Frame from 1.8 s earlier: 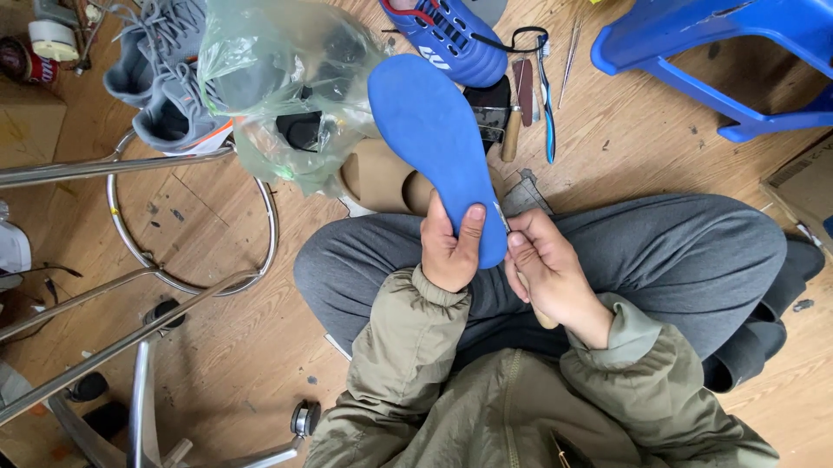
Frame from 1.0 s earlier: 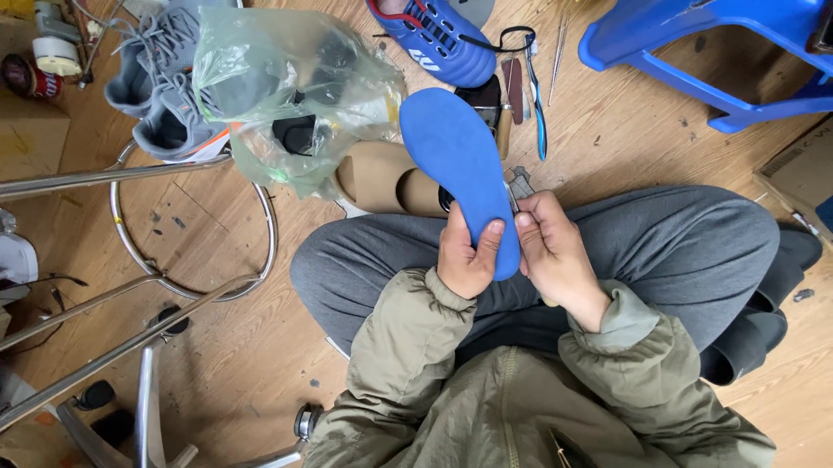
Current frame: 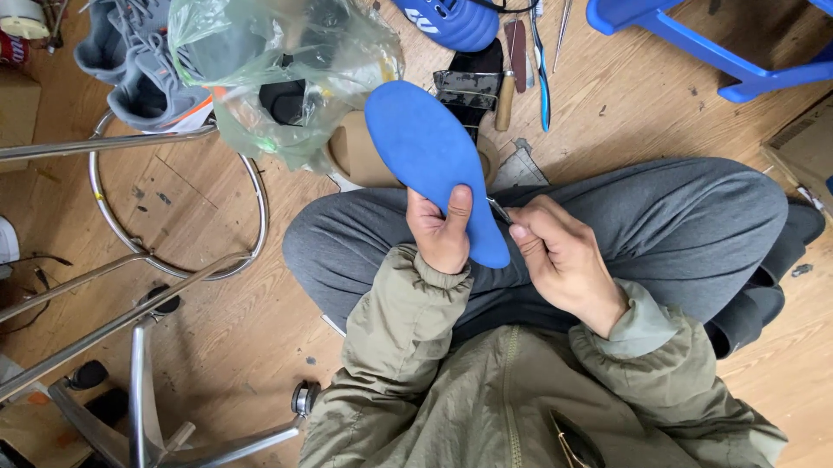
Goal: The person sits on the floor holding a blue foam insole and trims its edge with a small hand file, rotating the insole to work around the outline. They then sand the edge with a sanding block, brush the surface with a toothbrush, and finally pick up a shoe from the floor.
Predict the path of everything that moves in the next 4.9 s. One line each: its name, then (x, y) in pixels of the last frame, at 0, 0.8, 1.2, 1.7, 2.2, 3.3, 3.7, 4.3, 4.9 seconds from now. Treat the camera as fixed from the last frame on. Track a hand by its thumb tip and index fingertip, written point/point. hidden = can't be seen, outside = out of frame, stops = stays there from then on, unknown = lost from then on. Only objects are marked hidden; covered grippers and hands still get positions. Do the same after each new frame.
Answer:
blue foam insole: (439, 166) (433, 194) (441, 175) (440, 172) (495, 197) (476, 191) (477, 191) (463, 204) (396, 164)
small wooden-handled file: (513, 225) (511, 233) (514, 226) (516, 225) (625, 177) (540, 187) (546, 192) (537, 176) (472, 147)
left hand: (463, 191)/(447, 176) (467, 195)/(447, 192) (469, 192)/(452, 181) (471, 187)/(452, 175) (515, 218)/(498, 196) (493, 216)/(476, 186) (496, 225)/(479, 196) (477, 184)/(461, 183) (417, 137)/(394, 145)
right hand: (517, 220)/(500, 222) (515, 228)/(500, 232) (519, 218)/(506, 228) (517, 211)/(504, 219) (648, 152)/(626, 145) (543, 177)/(520, 170) (513, 173)/(508, 167) (509, 144)/(513, 185) (489, 152)/(458, 143)

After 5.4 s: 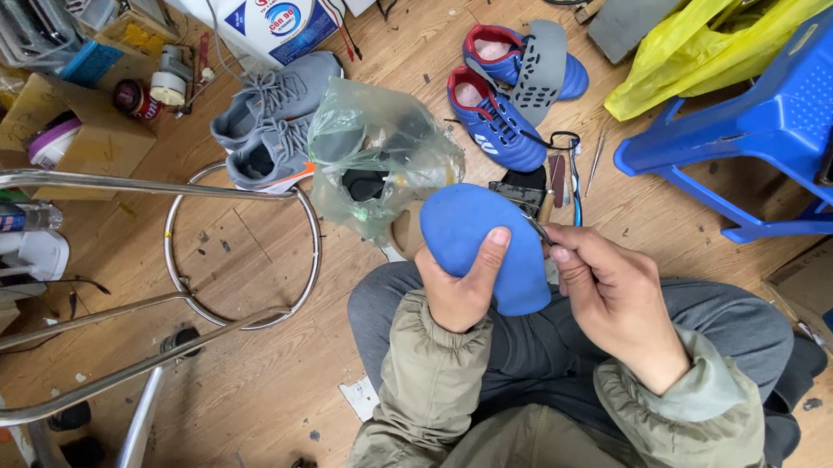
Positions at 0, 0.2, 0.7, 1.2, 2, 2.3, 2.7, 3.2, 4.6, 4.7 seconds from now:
blue foam insole: (489, 244) (494, 246) (511, 249) (504, 274) (512, 280) (511, 282) (512, 285) (517, 284) (521, 279) (524, 281)
small wooden-handled file: (549, 242) (550, 241) (587, 214) (566, 243) (580, 233) (574, 245) (573, 244) (580, 231) (580, 252) (575, 244)
left hand: (516, 233)/(494, 232) (516, 233)/(502, 237) (523, 244)/(518, 236) (522, 244)/(509, 242) (536, 260)/(519, 257) (533, 257)/(518, 261) (535, 263)/(521, 274) (542, 273)/(523, 284) (545, 257)/(525, 273) (550, 258)/(528, 281)
right hand: (557, 243)/(533, 240) (559, 239)/(536, 236) (593, 221)/(583, 203) (564, 237)/(553, 237) (581, 228)/(566, 228) (571, 234)/(558, 239) (568, 234)/(558, 238) (578, 226)/(566, 228) (580, 244)/(567, 250) (575, 234)/(562, 240)

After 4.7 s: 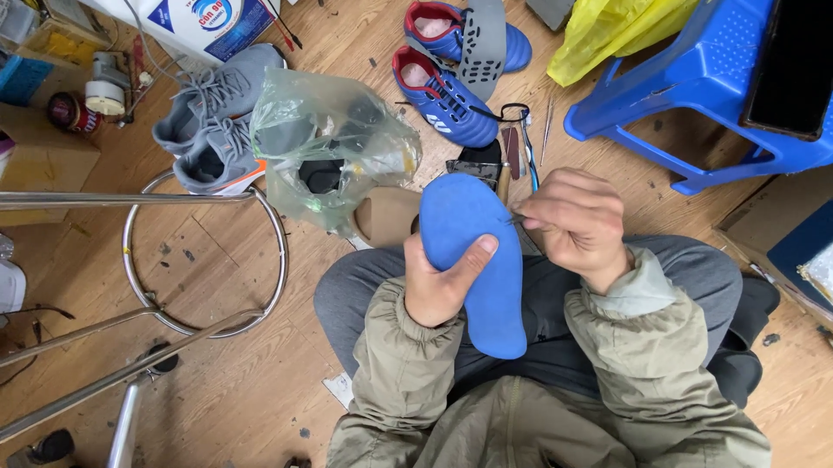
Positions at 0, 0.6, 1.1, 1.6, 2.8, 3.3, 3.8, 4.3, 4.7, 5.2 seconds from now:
blue foam insole: (478, 261) (494, 266) (499, 271) (505, 274) (448, 218) (443, 218) (446, 214) (443, 213) (444, 215) (456, 224)
small wooden-handled file: (523, 218) (517, 190) (524, 196) (543, 152) (517, 149) (516, 165) (515, 181) (514, 197) stops
reddish-brown sanding block: (512, 151) (512, 151) (512, 151) (512, 151) (512, 151) (512, 151) (508, 146) (521, 154) (519, 133) (394, 196)
left hand: (500, 236)/(482, 261) (515, 248)/(491, 278) (519, 249)/(491, 282) (532, 258)/(504, 280) (450, 212)/(445, 193) (450, 213)/(441, 194) (454, 209)/(442, 190) (449, 209)/(436, 190) (456, 223)/(439, 194) (472, 205)/(462, 209)
right hand: (520, 209)/(511, 216) (518, 185)/(504, 188) (519, 187)/(509, 193) (532, 149)/(524, 148) (515, 176)/(520, 175) (523, 167)/(529, 165) (510, 162)/(525, 161) (525, 158)/(528, 161) (528, 144)/(540, 149) (510, 225)/(515, 188)

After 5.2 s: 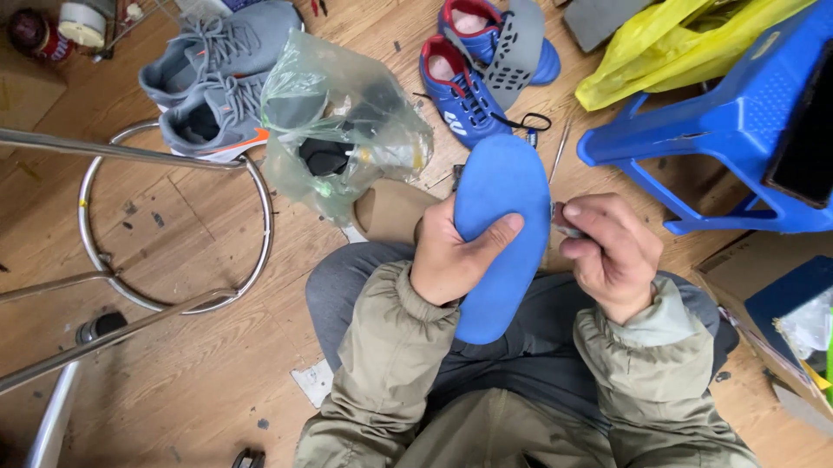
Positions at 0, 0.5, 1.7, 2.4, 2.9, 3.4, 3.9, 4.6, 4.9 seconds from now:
blue foam insole: (502, 237) (534, 292) (531, 335) (543, 341) (535, 335) (538, 341) (549, 348) (570, 367) (615, 337)
reddish-brown sanding block: (568, 218) (601, 278) (629, 273) (624, 265) (624, 308) (598, 322) (610, 291) (631, 337) (741, 230)
left hand: (524, 220)/(510, 222) (561, 278)/(545, 288) (553, 341)/(550, 327) (561, 349)/(553, 345) (558, 336)/(547, 334) (561, 347)/(551, 342) (568, 347)/(555, 353) (590, 370)/(593, 355) (634, 340)/(632, 329)
right hand: (557, 246)/(562, 209) (584, 270)/(602, 254) (610, 293)/(608, 268) (603, 266)/(635, 237) (598, 311)/(621, 282) (570, 317)/(604, 298) (587, 287)/(617, 269) (603, 329)/(645, 321) (774, 212)/(770, 216)

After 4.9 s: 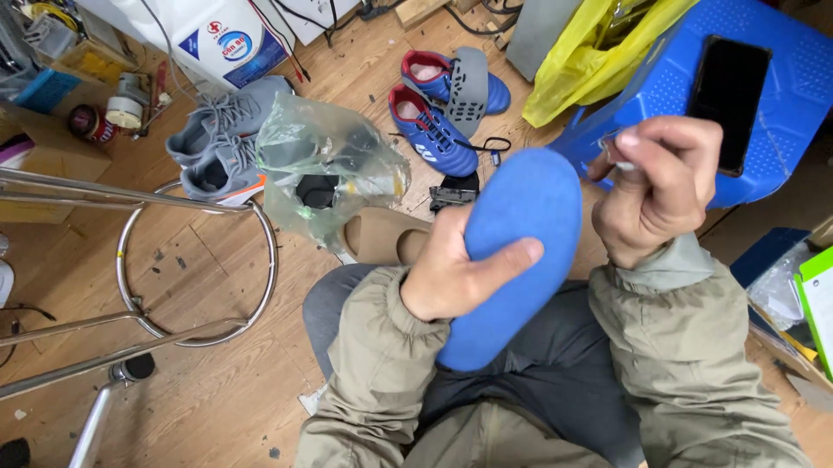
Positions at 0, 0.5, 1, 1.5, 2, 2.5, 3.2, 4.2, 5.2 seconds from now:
blue foam insole: (515, 255) (496, 167) (478, 145) (485, 170) (485, 169) (493, 173) (491, 173) (488, 161) (489, 164)
reddish-brown sanding block: (612, 159) (565, 122) (543, 138) (562, 145) (565, 112) (571, 118) (568, 116) (563, 138) (556, 107)
left hand: (528, 253)/(531, 247) (477, 141)/(529, 94) (409, 105)/(501, 91) (442, 108)/(522, 123) (450, 102)/(523, 113) (498, 161)/(509, 159) (502, 163)/(511, 160) (502, 151)/(500, 119) (512, 159)/(496, 140)
right hand: (637, 141)/(622, 139) (572, 132)/(563, 113) (548, 142)/(542, 137) (531, 162)/(542, 161) (556, 128)/(553, 126) (555, 135)/(556, 132) (571, 122)/(551, 120) (548, 145)/(553, 136) (556, 97)/(549, 98)

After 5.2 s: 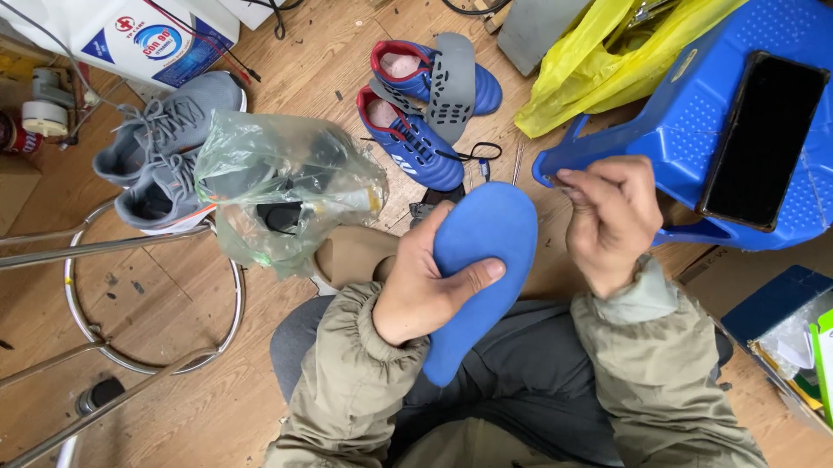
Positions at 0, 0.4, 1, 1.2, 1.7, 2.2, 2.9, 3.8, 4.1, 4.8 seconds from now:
blue foam insole: (480, 273) (466, 244) (459, 242) (460, 239) (458, 238) (461, 239) (462, 238) (476, 262) (486, 272) (496, 279)
reddish-brown sanding block: (568, 189) (551, 216) (552, 225) (545, 206) (546, 214) (540, 245) (518, 233) (528, 275) (556, 257) (549, 289)
left hand: (510, 270)/(489, 238) (490, 228)/(471, 204) (489, 223)/(468, 196) (489, 223)/(471, 196) (486, 221)/(468, 194) (490, 223)/(469, 196) (489, 230)/(476, 226) (496, 257)/(492, 243) (498, 272)/(503, 258) (506, 286)/(508, 264)
right hand: (567, 177)/(558, 173) (558, 241)/(555, 190) (569, 212)/(538, 183) (549, 206)/(551, 148) (538, 264)/(524, 163) (513, 232)/(496, 218) (519, 248)/(510, 227) (539, 293)/(525, 288) (576, 273)/(559, 271) (550, 308)/(544, 290)

